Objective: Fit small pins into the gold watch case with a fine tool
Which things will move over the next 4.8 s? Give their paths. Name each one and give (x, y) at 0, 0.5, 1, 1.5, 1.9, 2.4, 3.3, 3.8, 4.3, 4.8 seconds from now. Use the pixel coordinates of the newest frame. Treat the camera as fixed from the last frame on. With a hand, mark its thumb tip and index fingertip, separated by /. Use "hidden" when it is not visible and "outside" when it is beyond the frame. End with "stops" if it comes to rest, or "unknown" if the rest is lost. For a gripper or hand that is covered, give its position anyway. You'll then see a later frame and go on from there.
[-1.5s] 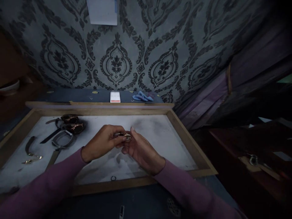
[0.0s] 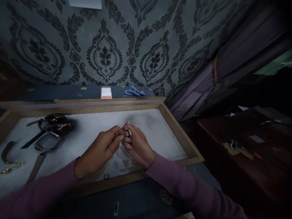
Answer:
left hand: (126, 136)/(124, 143) (128, 138)/(127, 144) (128, 138)/(127, 145) (127, 137)/(127, 144) (127, 138)/(126, 145) (129, 138)/(127, 146) (130, 138)/(128, 146) stops
right hand: (126, 118)/(125, 129) (128, 117)/(127, 130) (127, 118)/(127, 131) (127, 118)/(127, 132) (128, 118)/(126, 131) (129, 118)/(127, 132) (130, 119)/(127, 133) (129, 119)/(128, 134) (131, 118)/(128, 134) (132, 118)/(129, 133)

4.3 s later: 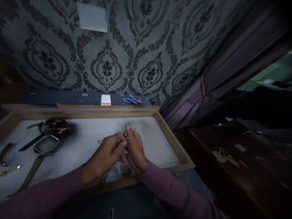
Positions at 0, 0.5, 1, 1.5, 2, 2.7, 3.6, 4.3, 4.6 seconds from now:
right hand: (129, 123)/(125, 138) (130, 123)/(126, 137) (127, 124)/(127, 138) (128, 123)/(126, 137) (127, 124)/(125, 138) (123, 126)/(125, 137) (125, 125)/(126, 137) stops

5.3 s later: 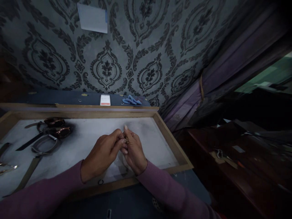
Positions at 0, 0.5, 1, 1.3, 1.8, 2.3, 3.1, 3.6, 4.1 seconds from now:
left hand: (124, 140)/(123, 146) (123, 140)/(123, 145) (124, 140)/(123, 145) (124, 140)/(124, 145) (125, 139)/(132, 139) (126, 142)/(134, 142) (123, 139)/(122, 144) stops

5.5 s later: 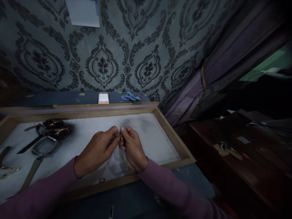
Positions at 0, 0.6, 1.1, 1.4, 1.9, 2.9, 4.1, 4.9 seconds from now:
gold watch case: (121, 138) (121, 138) (121, 138) (122, 138) (127, 135) (130, 138) (125, 143) (124, 143)
left hand: (119, 137)/(119, 143) (119, 137)/(118, 143) (120, 138)/(118, 143) (120, 137)/(117, 143) (113, 146)/(116, 146) (115, 156)/(116, 161) (122, 141)/(121, 145) (119, 142)/(120, 148)
right hand: (120, 125)/(123, 135) (120, 126)/(123, 134) (120, 125)/(123, 134) (119, 127)/(122, 135) (126, 130)/(128, 127) (128, 134)/(130, 132) (121, 138)/(124, 146) (122, 137)/(125, 144)

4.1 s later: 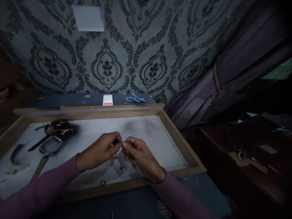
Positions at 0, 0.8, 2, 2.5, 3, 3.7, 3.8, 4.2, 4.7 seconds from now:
gold watch case: (125, 147) (125, 147) (124, 140) (122, 142) (121, 144) (121, 146) (121, 146) (120, 147) (118, 149)
left hand: (122, 144)/(122, 149) (120, 145)/(121, 151) (121, 144)/(120, 147) (119, 143)/(119, 146) (119, 144)/(118, 149) (119, 144)/(117, 150) (119, 144)/(117, 150) (119, 144)/(117, 150) (114, 146)/(113, 153)
right hand: (121, 141)/(125, 149) (123, 140)/(125, 147) (125, 135)/(127, 136) (121, 137)/(124, 138) (121, 138)/(123, 139) (120, 139)/(123, 142) (119, 139)/(123, 142) (119, 141)/(123, 143) (116, 143)/(119, 145)

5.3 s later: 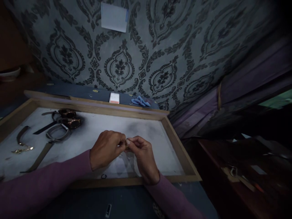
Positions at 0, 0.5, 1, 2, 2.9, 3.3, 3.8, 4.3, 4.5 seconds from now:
left hand: (123, 143)/(120, 150) (123, 142)/(120, 149) (126, 146)/(121, 147) (127, 147)/(122, 149) (126, 149)/(125, 147) (127, 148)/(124, 145) (129, 147)/(126, 145) stops

